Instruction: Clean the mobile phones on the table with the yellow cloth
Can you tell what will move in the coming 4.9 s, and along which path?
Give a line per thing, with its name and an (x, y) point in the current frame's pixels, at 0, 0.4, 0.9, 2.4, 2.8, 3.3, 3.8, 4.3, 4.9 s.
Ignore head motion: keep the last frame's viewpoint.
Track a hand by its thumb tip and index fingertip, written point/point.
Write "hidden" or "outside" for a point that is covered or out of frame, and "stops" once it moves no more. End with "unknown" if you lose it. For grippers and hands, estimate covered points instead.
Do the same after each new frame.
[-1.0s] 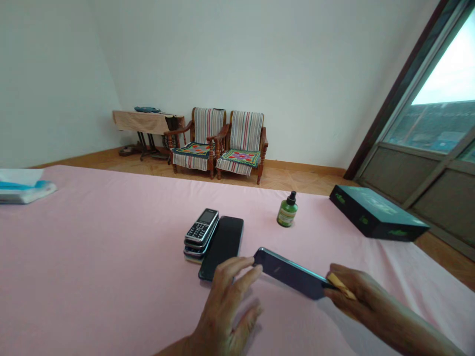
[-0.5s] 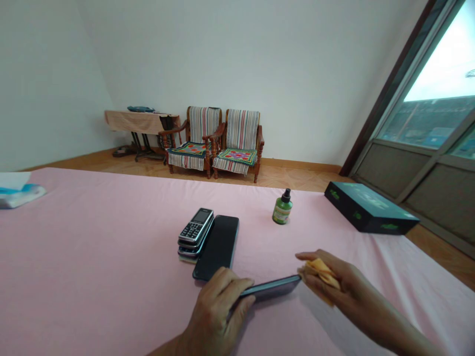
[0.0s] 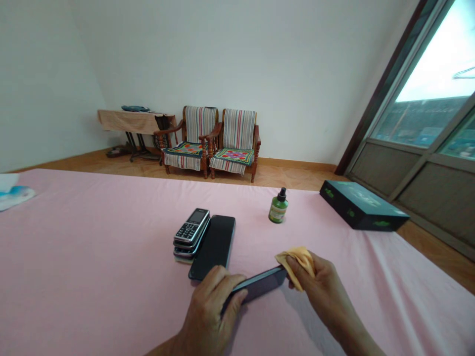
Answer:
blue smartphone: (258, 286) (257, 286) (258, 280) (265, 276) (260, 267) (261, 280) stops
yellow cloth: (298, 264) (292, 273) (299, 269) (310, 266) (265, 294) (258, 252) (256, 259) (253, 242) (254, 268)
left hand: (243, 288)/(251, 284) (241, 288)/(247, 287) (239, 288)/(247, 285) (256, 321)/(267, 298) (256, 314)/(264, 318) (257, 316)/(265, 314) (254, 319)/(262, 318) (256, 314)/(263, 313) (255, 316)/(261, 317)
right hand: (285, 254)/(283, 267) (286, 271)/(287, 284) (288, 262)/(278, 265) (291, 268)/(297, 282) (259, 290)/(255, 300) (263, 251)/(252, 253) (261, 261)/(252, 264) (257, 241)/(248, 248) (258, 268)/(243, 272)

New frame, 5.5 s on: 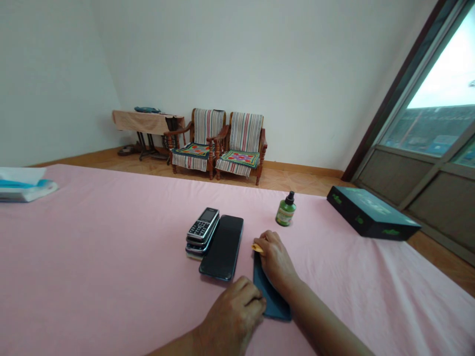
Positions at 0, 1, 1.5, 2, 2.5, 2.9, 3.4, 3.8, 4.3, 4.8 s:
blue smartphone: (268, 284) (269, 275) (268, 280) (265, 281) (269, 269) (269, 274) (269, 271) (270, 276) stops
yellow cloth: (258, 248) (288, 314) (268, 267) (264, 269) (269, 324) (288, 335) (272, 334) (295, 321) (281, 260) (280, 248)
left hand: (263, 314)/(273, 314) (261, 317)/(268, 318) (260, 314)/(268, 320) (257, 316)/(267, 316) (249, 318)/(269, 292) (257, 321)/(268, 305) (254, 320)/(268, 308) (259, 319)/(269, 304) stops
right hand: (262, 246)/(251, 249) (286, 316)/(268, 303) (271, 266)/(259, 270) (269, 271)/(253, 269) (266, 327)/(253, 320) (282, 334)/(266, 322) (273, 335)/(254, 328) (292, 321)/(277, 312) (282, 262)/(271, 261) (279, 247)/(271, 250)

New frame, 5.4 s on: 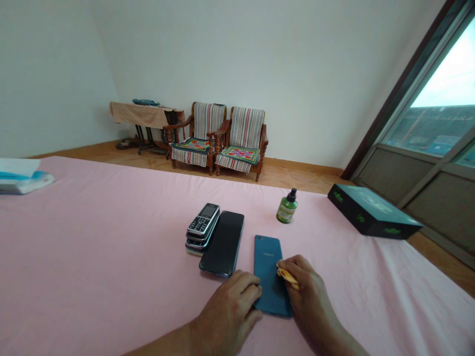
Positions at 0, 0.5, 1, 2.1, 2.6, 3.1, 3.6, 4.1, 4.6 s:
yellow cloth: (288, 277) (293, 307) (286, 264) (282, 310) (272, 267) (259, 245) stops
left hand: (258, 315)/(269, 301) (258, 313)/(269, 299) (258, 314)/(268, 300) (258, 312)/(267, 308) (263, 308)/(272, 313) (265, 305)/(270, 307) (263, 309)/(270, 309) (266, 306)/(271, 309) (261, 308)/(270, 308)
right hand: (288, 277)/(274, 272) (291, 308)/(276, 296) (285, 268)/(272, 265) (283, 311)/(263, 297) (277, 269)/(260, 265) (265, 245)/(253, 245) stops

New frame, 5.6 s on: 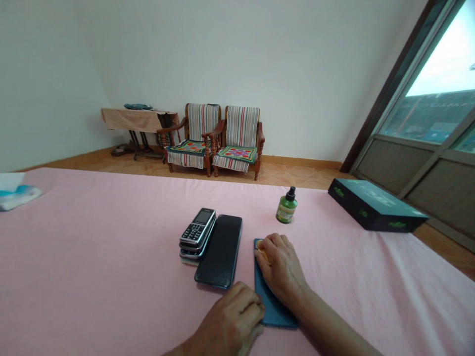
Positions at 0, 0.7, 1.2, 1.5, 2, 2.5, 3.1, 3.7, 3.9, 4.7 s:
blue smartphone: (267, 289) (267, 286) (269, 286) (269, 286) (269, 287) (270, 287) (269, 263) (271, 277) (270, 269) (271, 278)
yellow cloth: (258, 245) (258, 242) (260, 247) (260, 242) (262, 246) (263, 239) (268, 283) (286, 318) (267, 305) (293, 333)
left hand: (262, 324)/(271, 324) (263, 323)/(273, 325) (262, 323)/(273, 326) (261, 323)/(273, 327) (260, 322)/(271, 326) (261, 323)/(273, 325) (255, 333)/(272, 306) (261, 342)/(270, 310) (265, 355)/(272, 316) (263, 345)/(268, 323)
right hand: (259, 251)/(259, 253) (266, 247)/(255, 251) (268, 250)/(255, 251) (269, 247)/(257, 249) (270, 250)/(258, 250) (263, 246)/(249, 243) (268, 300)/(252, 300) (300, 322)/(284, 340) (282, 332)/(266, 351) (303, 332)/(290, 349)

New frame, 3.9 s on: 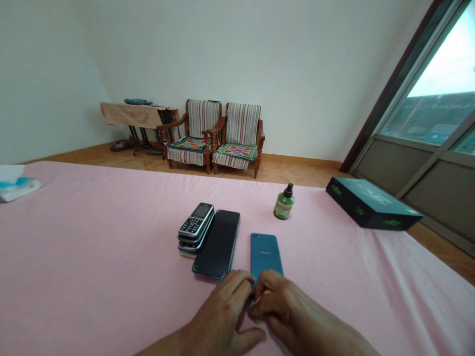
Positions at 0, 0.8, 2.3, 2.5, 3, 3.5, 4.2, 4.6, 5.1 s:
blue smartphone: (266, 262) (266, 271) (267, 274) (266, 274) (265, 265) (264, 277) (264, 279) (261, 275) (266, 258)
yellow cloth: (262, 296) (285, 322) (264, 238) (265, 241) (265, 280) (258, 237) (257, 236) (260, 257) (265, 287)
left hand: (258, 342)/(266, 306) (256, 333)/(262, 312) (255, 314)/(265, 314) (254, 315)/(264, 313) (254, 314)/(262, 314) (255, 315)/(263, 315) (255, 317)/(263, 315) (250, 320)/(264, 294) (252, 317)/(264, 276)
right hand: (275, 321)/(259, 337) (295, 321)/(282, 336) (269, 243)/(255, 240) (271, 248)/(257, 246) (277, 293)/(260, 294) (265, 242)/(253, 244) (257, 242)/(244, 242) (259, 266)/(243, 266) (263, 304)/(247, 307)

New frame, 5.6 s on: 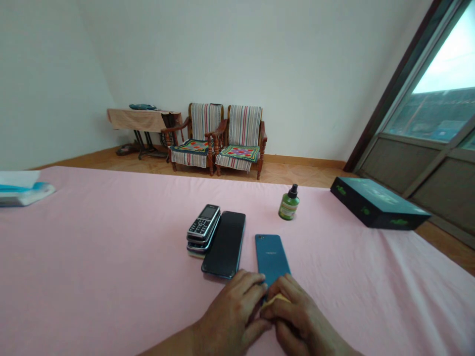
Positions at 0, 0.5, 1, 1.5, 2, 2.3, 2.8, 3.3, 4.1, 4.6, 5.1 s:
blue smartphone: (272, 264) (273, 271) (277, 272) (277, 273) (276, 272) (276, 272) (289, 277) (270, 279) (286, 297) (286, 301) (284, 302)
yellow cloth: (275, 301) (291, 302) (293, 260) (280, 245) (304, 312) (300, 278) (319, 281) (293, 297) (291, 257) (274, 254) (269, 258)
left hand: (272, 326)/(277, 300) (264, 319)/(276, 297) (265, 320)/(274, 294) (266, 319)/(274, 293) (265, 317)/(275, 293) (261, 315)/(274, 282) (270, 344)/(285, 290) (278, 298)/(277, 267) outside/(280, 308) outside/(279, 313) outside/(281, 315)
right hand: (282, 321)/(264, 328) (300, 317)/(292, 333) (302, 261)/(290, 259) (284, 245)/(274, 245) (307, 308)/(299, 315) (296, 276)/(286, 278) (303, 263)/(295, 264) (280, 281)/(275, 285) (288, 252)/(281, 248) (277, 259)/(265, 260) (273, 258)/(260, 255)

